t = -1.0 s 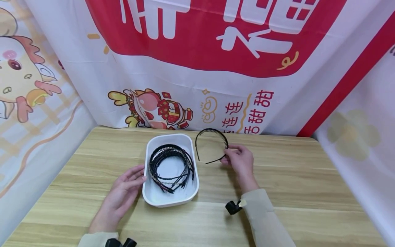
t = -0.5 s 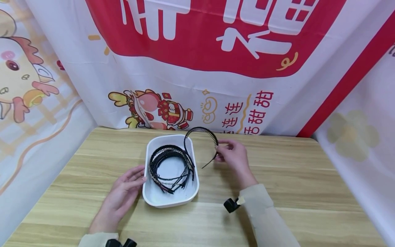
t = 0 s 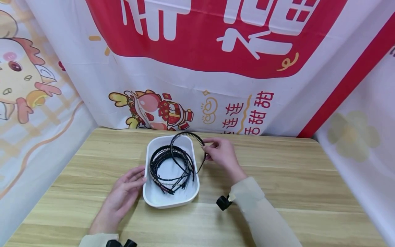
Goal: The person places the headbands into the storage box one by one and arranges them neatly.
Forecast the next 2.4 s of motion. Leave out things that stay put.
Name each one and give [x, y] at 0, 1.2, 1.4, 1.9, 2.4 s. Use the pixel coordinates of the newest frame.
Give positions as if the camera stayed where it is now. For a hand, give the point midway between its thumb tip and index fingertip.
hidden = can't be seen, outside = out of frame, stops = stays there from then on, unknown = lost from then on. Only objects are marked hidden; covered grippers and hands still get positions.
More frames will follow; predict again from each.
black toothed headband: [188, 151] [171, 159] stops
right hand: [200, 144] [182, 147] stops

